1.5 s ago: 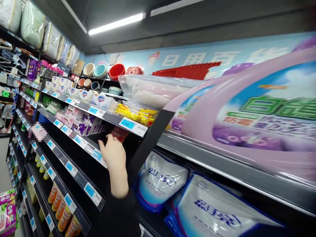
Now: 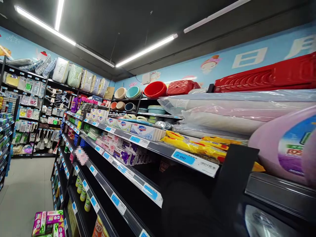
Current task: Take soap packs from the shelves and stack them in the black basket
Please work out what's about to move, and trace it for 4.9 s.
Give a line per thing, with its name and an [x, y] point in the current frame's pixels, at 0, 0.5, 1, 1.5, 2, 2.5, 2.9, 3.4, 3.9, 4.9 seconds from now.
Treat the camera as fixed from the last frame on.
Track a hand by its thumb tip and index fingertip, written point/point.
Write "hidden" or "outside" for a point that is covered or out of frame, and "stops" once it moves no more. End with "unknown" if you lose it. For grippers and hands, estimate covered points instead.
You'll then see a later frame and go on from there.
red Shanghai soap box: hidden hidden [96, 215] outside outside outside outside outside outside hidden
red Shanghai soap box: hidden hidden [78, 195] outside outside outside outside outside outside outside

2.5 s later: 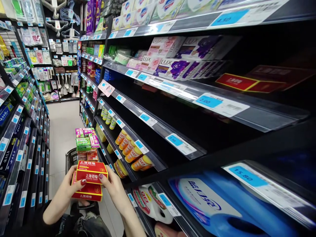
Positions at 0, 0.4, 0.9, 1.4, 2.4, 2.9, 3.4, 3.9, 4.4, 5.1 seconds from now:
red Shanghai soap box: [92, 173] [89, 182] [92, 196] [95, 198] hidden hidden [115, 186] hidden hidden [151, 222]
red Shanghai soap box: [87, 191] [70, 181] [81, 184] [76, 187] [82, 181] [83, 181] [72, 176] [96, 191] [92, 187] [85, 182]
left hand: [87, 178]/[82, 168] [85, 202]/[76, 168] [90, 198]/[85, 170] [91, 203]/[85, 169] [84, 189]/[81, 170] [85, 195]/[79, 168] [71, 191]/[66, 164] [93, 211]/[88, 175] [90, 206]/[84, 176] [84, 199]/[83, 172]
right hand: [97, 173]/[95, 168] [91, 202]/[94, 171] [87, 209]/[91, 177] [92, 221]/[101, 179] unknown

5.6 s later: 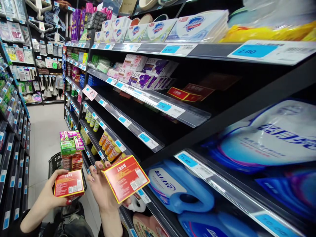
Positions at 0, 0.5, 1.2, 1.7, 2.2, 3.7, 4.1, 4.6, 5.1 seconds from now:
red Shanghai soap box: [126, 179] [114, 167] [104, 182] [100, 183] [116, 164] [83, 197] [111, 192] [127, 194] [112, 192]
red Shanghai soap box: [69, 184] [68, 183] [66, 183] [66, 186] [66, 189] hidden [71, 193] [68, 191] [68, 189]
left hand: [67, 199]/[67, 173] [66, 199]/[66, 174] [65, 197]/[63, 172] [65, 200]/[63, 175] [64, 203]/[61, 176] [79, 220]/[76, 181] [69, 209]/[66, 179] [65, 206]/[63, 178] [65, 204]/[63, 175]
right hand: [101, 184]/[101, 159] [121, 170]/[102, 154] [90, 191]/[97, 166] [108, 195]/[105, 172] [124, 167]/[115, 168] [94, 224]/[89, 180] [121, 215]/[114, 176] [138, 200]/[116, 167] unknown

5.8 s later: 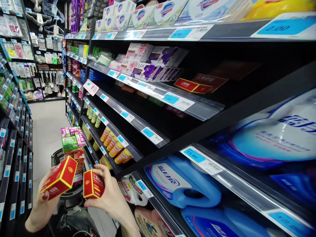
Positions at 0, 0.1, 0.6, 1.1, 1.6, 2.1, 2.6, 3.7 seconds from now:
red Shanghai soap box: [93, 184] [85, 186] [72, 191] [94, 188] [102, 184] [111, 180] [85, 185] [86, 160]
red Shanghai soap box: [59, 179] [60, 176] [68, 171] [75, 180] [80, 184] [69, 176] [69, 186] hidden
left hand: [47, 187]/[58, 167] [46, 184]/[62, 165] [64, 173]/[73, 168] [68, 191]/[68, 167] [77, 208]/[76, 169] [66, 189]/[64, 168] [76, 201]/[74, 175] [86, 166]/[83, 156]
right hand: [84, 205]/[94, 164] [74, 209]/[87, 162] [72, 200]/[72, 171] [89, 202]/[90, 175] [78, 199]/[87, 172] [118, 189]/[116, 160] [81, 202]/[75, 165] [89, 167]/[87, 155]

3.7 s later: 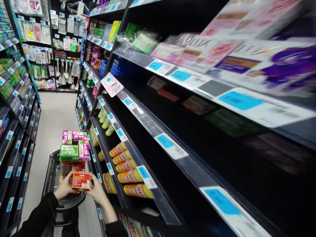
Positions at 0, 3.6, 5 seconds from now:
red Shanghai soap box: [82, 181] [79, 174] [79, 174]
left hand: [80, 191]/[79, 174] outside outside/[79, 226]
right hand: [85, 192]/[86, 174] outside outside

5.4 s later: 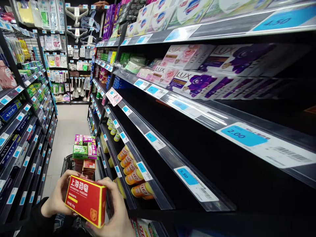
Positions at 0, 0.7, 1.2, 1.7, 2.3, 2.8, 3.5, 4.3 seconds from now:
red soap pack pair: [85, 201] [100, 208] [94, 196] [99, 191] [94, 195] [94, 207] [101, 209] [93, 198]
left hand: [77, 218]/[77, 177] [104, 226]/[103, 184] [87, 200]/[95, 177] [88, 199]/[83, 171] [82, 206]/[82, 174] [73, 218]/[72, 195] [99, 216]/[99, 183] [88, 203]/[88, 173]

